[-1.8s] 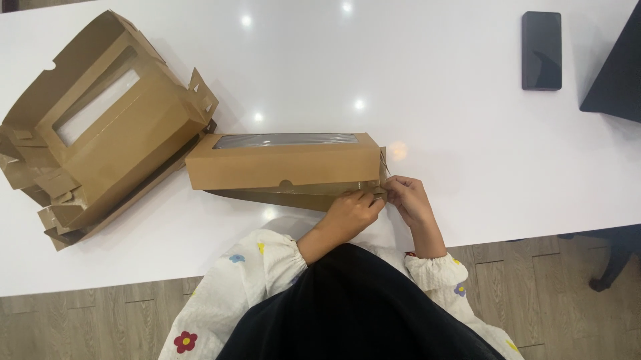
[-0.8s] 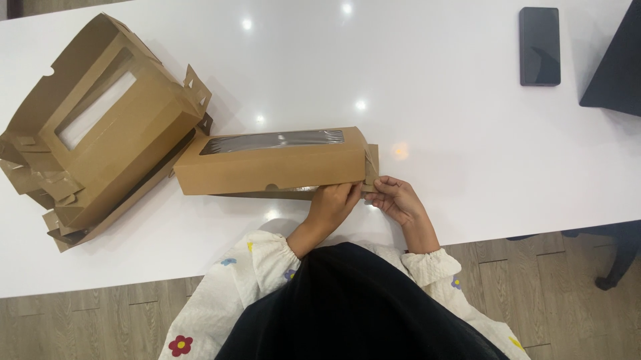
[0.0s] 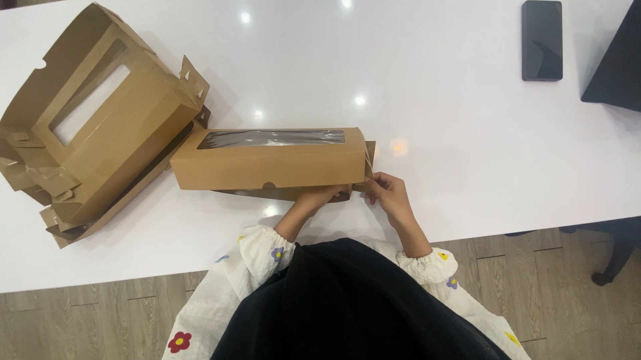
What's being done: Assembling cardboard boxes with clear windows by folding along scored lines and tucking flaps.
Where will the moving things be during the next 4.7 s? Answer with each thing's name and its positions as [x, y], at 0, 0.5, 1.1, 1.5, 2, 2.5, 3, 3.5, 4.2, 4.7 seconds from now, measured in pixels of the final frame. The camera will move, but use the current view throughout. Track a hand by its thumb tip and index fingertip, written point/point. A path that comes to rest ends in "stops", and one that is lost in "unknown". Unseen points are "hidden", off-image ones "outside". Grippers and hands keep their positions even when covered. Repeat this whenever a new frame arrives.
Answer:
narrow brown cardboard box with clear window: [272, 162] [269, 163] [264, 161] [261, 159] [262, 161] [267, 163] [291, 169] [295, 161] stops
left hand: [355, 179]/[344, 172] [363, 183]/[340, 171] [354, 181]/[348, 183] [357, 181]/[348, 184] [355, 184]/[347, 185] [311, 184]/[310, 183] [314, 178]/[314, 175] [361, 185]/[358, 175] [346, 187]/[354, 176] [359, 193]/[366, 190]
right hand: [364, 180]/[363, 183] [363, 178]/[359, 183] [359, 178]/[357, 186] [357, 175]/[353, 182] [351, 179]/[357, 181] [353, 181]/[359, 180] [373, 184]/[379, 179] [361, 195]/[360, 195] [355, 198]/[364, 199] [370, 195]/[375, 195]

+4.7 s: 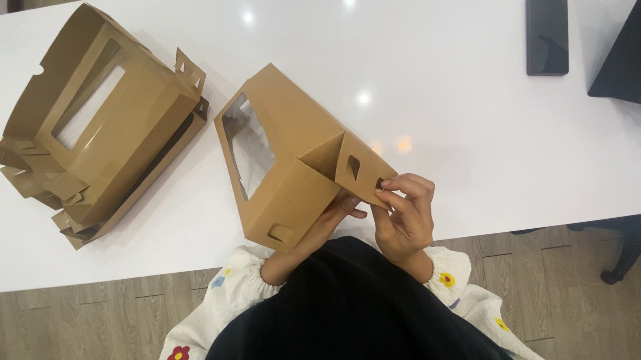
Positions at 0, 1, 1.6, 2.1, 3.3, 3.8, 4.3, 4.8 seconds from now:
narrow brown cardboard box with clear window: [293, 160] [295, 162] [292, 159] [282, 161] [331, 90] [303, 91] [303, 105] [310, 109]
left hand: [359, 190]/[368, 186] [300, 165]/[307, 167] [346, 183]/[350, 186] [346, 191]/[350, 194] [333, 177]/[335, 173] [305, 187]/[308, 185] [283, 192]/[287, 193] [257, 184]/[260, 187]
right hand: [371, 191]/[376, 191] [362, 192]/[371, 192] [363, 199]/[366, 196] [370, 201]/[367, 193] [360, 179]/[393, 144] [312, 197]/[342, 142] [312, 189]/[351, 171] [343, 201]/[333, 166]

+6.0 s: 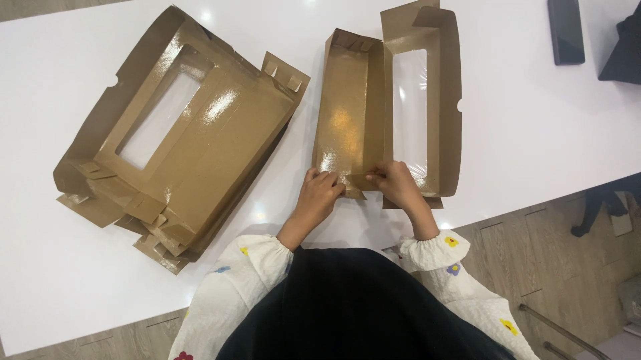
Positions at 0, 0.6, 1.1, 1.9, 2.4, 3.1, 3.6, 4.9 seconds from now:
narrow brown cardboard box with clear window: [387, 112] [369, 115] [361, 109] [348, 102] [344, 122] [382, 138] [395, 159] [403, 169]
left hand: [340, 190]/[340, 192] [355, 190]/[356, 173] [377, 187]/[374, 186] [391, 172]/[378, 168] [402, 165]/[388, 149] [350, 150]/[361, 154] [364, 139]/[396, 153] [369, 155]/[429, 162]
right hand: [370, 179]/[369, 175] [346, 223]/[347, 225] [375, 192]/[374, 196] [406, 173]/[398, 174] [435, 163]/[421, 161] [494, 156]/[484, 176] [495, 168]/[486, 186] [470, 180]/[484, 174]

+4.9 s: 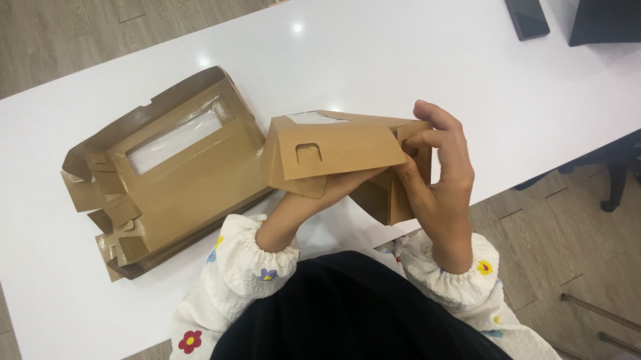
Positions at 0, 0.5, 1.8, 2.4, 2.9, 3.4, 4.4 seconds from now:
narrow brown cardboard box with clear window: [346, 158] [334, 161] [318, 108] [340, 124] [332, 132] [335, 119] [356, 114]
left hand: [322, 152]/[378, 149] [319, 155]/[355, 153] [329, 167]/[350, 160] [356, 191]/[361, 187] [339, 206]/[317, 178] [323, 189]/[327, 175] [348, 189]/[349, 172]
right hand: [392, 154]/[407, 148] [391, 156]/[398, 129] [346, 186]/[377, 147] [344, 207]/[373, 164] [372, 186]/[369, 162] [374, 165]/[357, 157] [378, 163]/[359, 162]

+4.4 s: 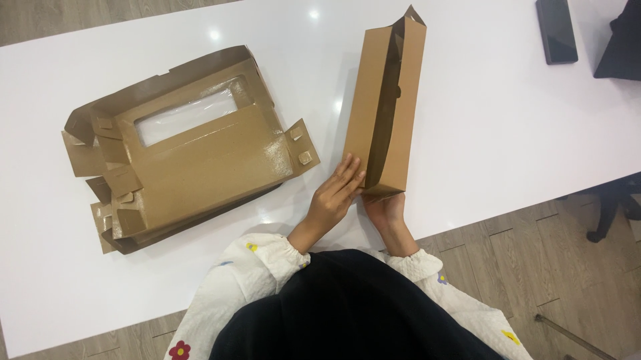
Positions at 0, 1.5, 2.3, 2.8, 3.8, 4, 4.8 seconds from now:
narrow brown cardboard box with clear window: [384, 110] [351, 118] [356, 101] [346, 103] [341, 103] stops
left hand: [363, 187]/[368, 170] [339, 176]/[335, 156] [370, 186]/[364, 182] [367, 185]/[362, 182] [362, 184]/[360, 186] [360, 181]/[357, 183] [356, 175]/[356, 176]
right hand: [397, 164]/[377, 161] [354, 220]/[393, 170] [388, 193]/[390, 190] [372, 195]/[376, 185] [364, 202]/[365, 187] [363, 202]/[364, 187] [359, 193]/[364, 181]

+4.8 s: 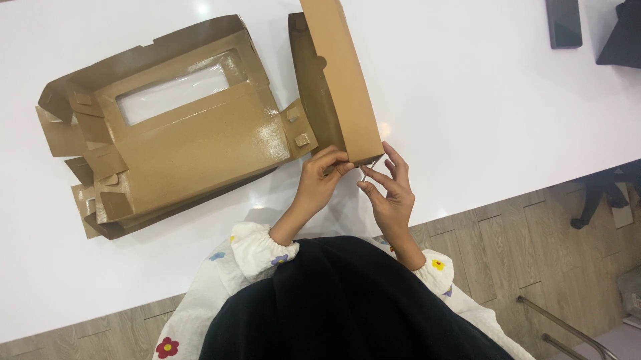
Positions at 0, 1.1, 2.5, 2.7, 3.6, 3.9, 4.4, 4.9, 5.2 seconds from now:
narrow brown cardboard box with clear window: [337, 82] [336, 86] [326, 88] [325, 87] [367, 114] [364, 81] [377, 63] [387, 60] [387, 62]
left hand: [354, 162]/[354, 164] [359, 168]/[362, 165] [333, 149]/[326, 135] [322, 148]/[316, 132] [386, 182]/[379, 191] [398, 172]/[365, 149] [400, 154]/[403, 137] [398, 147]/[402, 132] [396, 148]/[400, 139]
right hand: [356, 181]/[362, 169] [359, 175]/[366, 174] [345, 172]/[373, 137] [337, 179]/[364, 138] [367, 205]/[400, 158] [380, 169]/[402, 129] [396, 154]/[399, 128] [401, 146]/[398, 133] [399, 148]/[395, 138]

